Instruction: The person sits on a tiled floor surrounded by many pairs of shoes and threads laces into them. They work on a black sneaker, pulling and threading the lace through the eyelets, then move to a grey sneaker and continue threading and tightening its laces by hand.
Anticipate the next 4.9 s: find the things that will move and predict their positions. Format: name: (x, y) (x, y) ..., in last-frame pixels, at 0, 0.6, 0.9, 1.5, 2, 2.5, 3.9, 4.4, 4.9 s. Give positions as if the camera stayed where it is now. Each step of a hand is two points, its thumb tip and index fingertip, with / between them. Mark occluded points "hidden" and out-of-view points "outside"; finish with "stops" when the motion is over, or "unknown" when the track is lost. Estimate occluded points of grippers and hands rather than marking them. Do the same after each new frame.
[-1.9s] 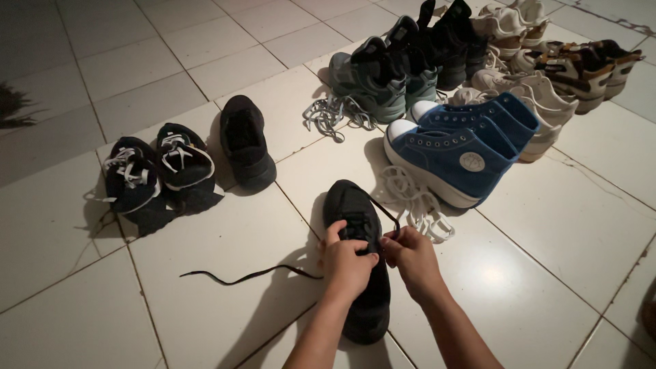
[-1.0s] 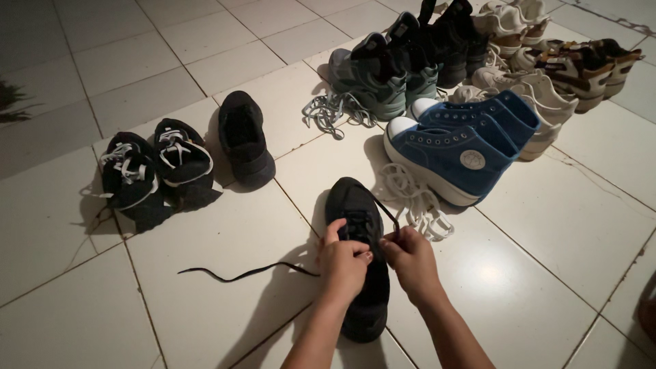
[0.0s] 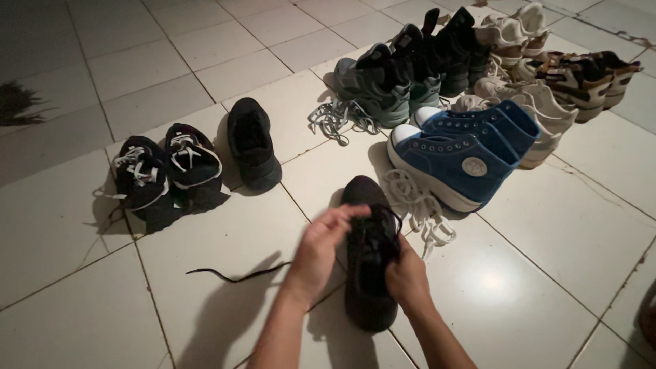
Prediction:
black sneaker: (370, 254) (370, 249) (368, 249) (361, 264) (359, 263) (364, 244) stops
black shoelace: (381, 212) (305, 290) (283, 261) (290, 262) (335, 245) (304, 204) (360, 184) (355, 213) (333, 212)
left hand: (343, 223)/(349, 231) (258, 295)/(258, 295) (342, 242)/(343, 220) (341, 236)/(344, 231) (349, 229)/(348, 233) (289, 203)/(290, 213) (344, 213)/(348, 213) (346, 223)/(345, 218) (350, 224)/(340, 214)
right hand: (398, 263)/(395, 232) (400, 254)/(396, 228) (392, 253)/(393, 227) (369, 249)/(371, 243) (352, 264)/(361, 249) (345, 229)/(352, 199) (383, 160)/(374, 165) (377, 222)/(376, 217) (371, 245)/(369, 234)

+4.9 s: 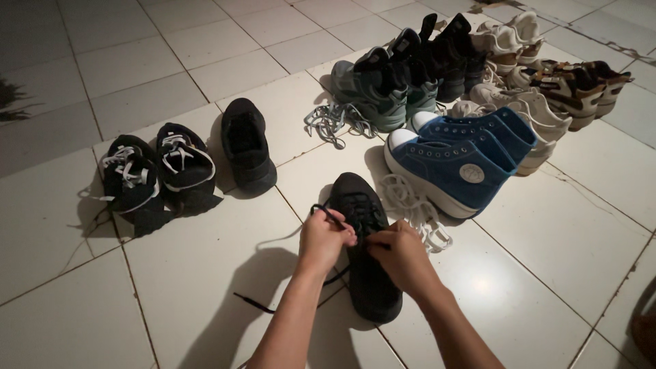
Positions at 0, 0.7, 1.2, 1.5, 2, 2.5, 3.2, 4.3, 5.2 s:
black sneaker: (367, 248) (367, 250) (367, 250) (366, 251) (366, 250) (361, 251) (361, 253) (369, 265) (369, 265)
black shoelace: (333, 216) (330, 221) (343, 215) (358, 217) (356, 216) (399, 236) (376, 236) (381, 224) (379, 214)
left hand: (350, 229)/(341, 218) (350, 229)/(342, 228) (349, 235)/(347, 232) (355, 236)/(355, 230) (370, 253)/(353, 220) (346, 246)/(329, 235) (358, 269)/(331, 268) (378, 216)/(361, 235) (373, 219)/(367, 224)
right hand: (372, 251)/(370, 240) (371, 254)/(370, 238) (371, 252)/(370, 237) (367, 249)/(367, 236) (376, 247)/(373, 242) (491, 250)/(479, 248) (406, 247)/(404, 235) (407, 222)/(400, 227) (388, 229)/(381, 222)

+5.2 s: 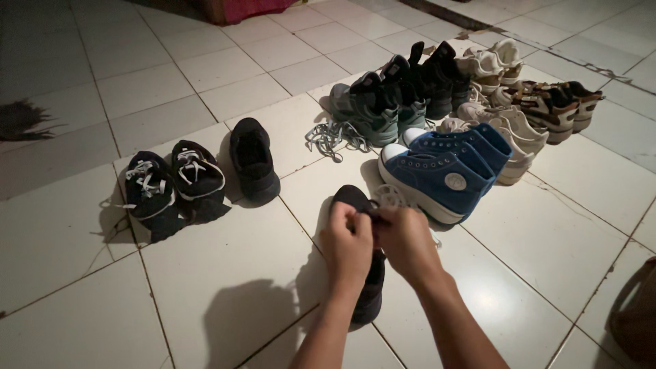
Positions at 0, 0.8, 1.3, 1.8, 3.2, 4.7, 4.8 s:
black sneaker: (362, 256) (354, 252) (352, 258) (351, 240) (261, 144) (187, 274) (187, 274)
black shoelace: (371, 212) (351, 222) (345, 220) stops
grey-green sneaker: (363, 110) (363, 110) (363, 110) (363, 110) (363, 110) (302, 91) (302, 108)
grey shoelace: (324, 138) (324, 138) (324, 138) (324, 138) (324, 138) (236, 155) (244, 156)
left hand: (365, 215)/(360, 220) (352, 242)/(351, 244) (348, 241)/(344, 240) (354, 256)/(345, 254) (294, 175)/(287, 168) (275, 179)/(265, 171) (270, 159)/(261, 156)
right hand: (377, 222)/(372, 217) (361, 272)/(357, 275) (385, 247)/(380, 238) (357, 297)/(368, 246) (302, 184)/(308, 178) (339, 133)/(343, 112) (339, 136)/(343, 119)

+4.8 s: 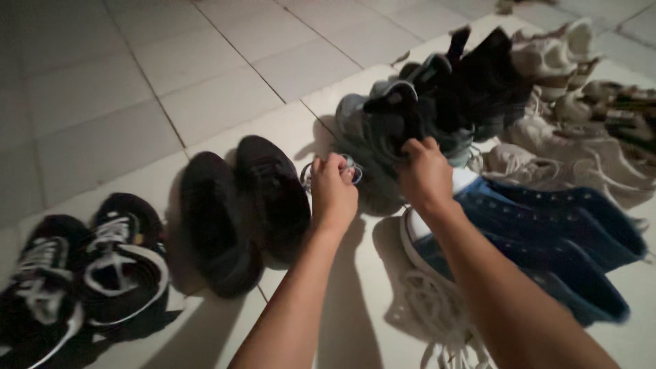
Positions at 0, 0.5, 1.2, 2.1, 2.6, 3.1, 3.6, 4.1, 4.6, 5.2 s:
grey-green sneaker: (381, 141) (423, 145) (352, 222) (334, 249) (306, 264) stops
grey shoelace: (336, 168) (341, 178) (312, 216) (264, 230) (297, 221) (284, 248) (283, 206) (288, 173) (282, 169) (282, 187)
left hand: (350, 173)/(345, 170) (344, 167)/(336, 161) (323, 207)/(316, 208) (310, 212)/(303, 211) (301, 205)/(301, 201) (295, 189)/(302, 189) (283, 207)/(281, 197) (267, 180)/(265, 180) (220, 170)/(223, 172) (175, 188)/(177, 187)
right hand: (401, 165)/(405, 153) (419, 169)/(430, 161) (343, 253)/(349, 248) (329, 279)/(331, 267) (318, 237)/(318, 202) (296, 194)/(311, 172) (298, 179)/(296, 182) (310, 171)/(308, 168) (339, 164)/(338, 165) (377, 197)/(373, 195)

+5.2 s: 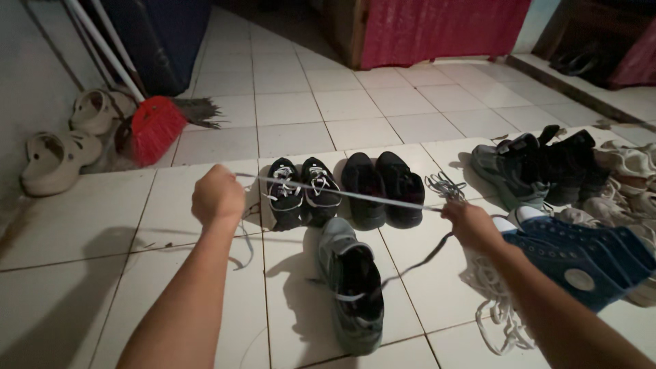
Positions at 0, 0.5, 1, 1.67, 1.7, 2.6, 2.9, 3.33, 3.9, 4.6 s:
grey-green sneaker: (351, 285) (351, 285) (351, 285) (351, 285) (351, 285) (352, 283) (355, 301) (360, 320) (360, 320) (363, 327)
grey shoelace: (343, 194) (349, 168) (382, 226) (313, 182) (312, 182) (282, 236) (282, 236) (289, 244) (293, 245) (298, 245)
left hand: (228, 181)/(230, 179) (188, 176)/(191, 174) (379, 221)/(385, 183) (178, 123)/(197, 121) (179, 128)/(196, 126) (332, 267)/(340, 248) (341, 287)/(351, 281) (374, 272)/(381, 250) (345, 230)/(346, 227) (382, 301)/(382, 299)
right hand: (450, 218)/(444, 215) (495, 178)/(495, 177) (396, 198)/(395, 196) (410, 234)/(406, 236) (413, 232)/(409, 235) (372, 275)/(363, 253) (379, 295)/(360, 284) (384, 265)/(380, 258) (405, 279)/(398, 280) (396, 279)/(394, 277)

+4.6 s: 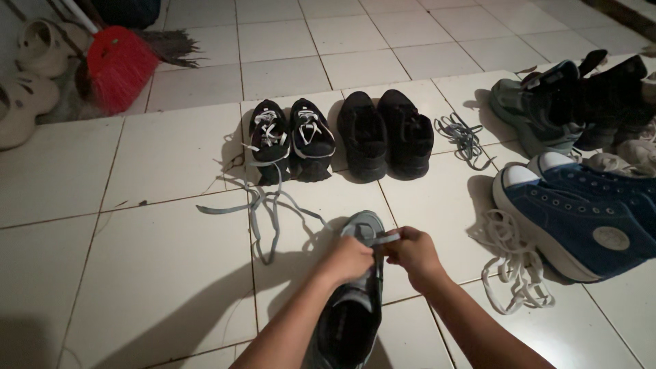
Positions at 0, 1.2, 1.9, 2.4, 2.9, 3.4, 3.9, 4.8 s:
grey-green sneaker: (351, 294) (350, 296) (354, 298) (352, 297) (353, 299) (389, 284) (377, 283) (378, 287)
grey shoelace: (280, 207) (275, 209) (276, 206) (274, 206) (273, 209) (295, 273) (281, 219) (378, 179)
left hand: (371, 265)/(372, 262) (365, 257)/(364, 260) (364, 250)/(363, 250) (365, 252)/(366, 248) (360, 245)/(357, 252) (259, 297)/(250, 302) (275, 248)/(272, 236) (337, 189)/(337, 187)
right hand: (388, 242)/(386, 239) (381, 252)/(379, 254) (382, 247)/(381, 247) (373, 252)/(379, 241) (376, 261)/(383, 244) (396, 241)/(417, 231) (404, 243)/(406, 224) (442, 199)/(428, 192)

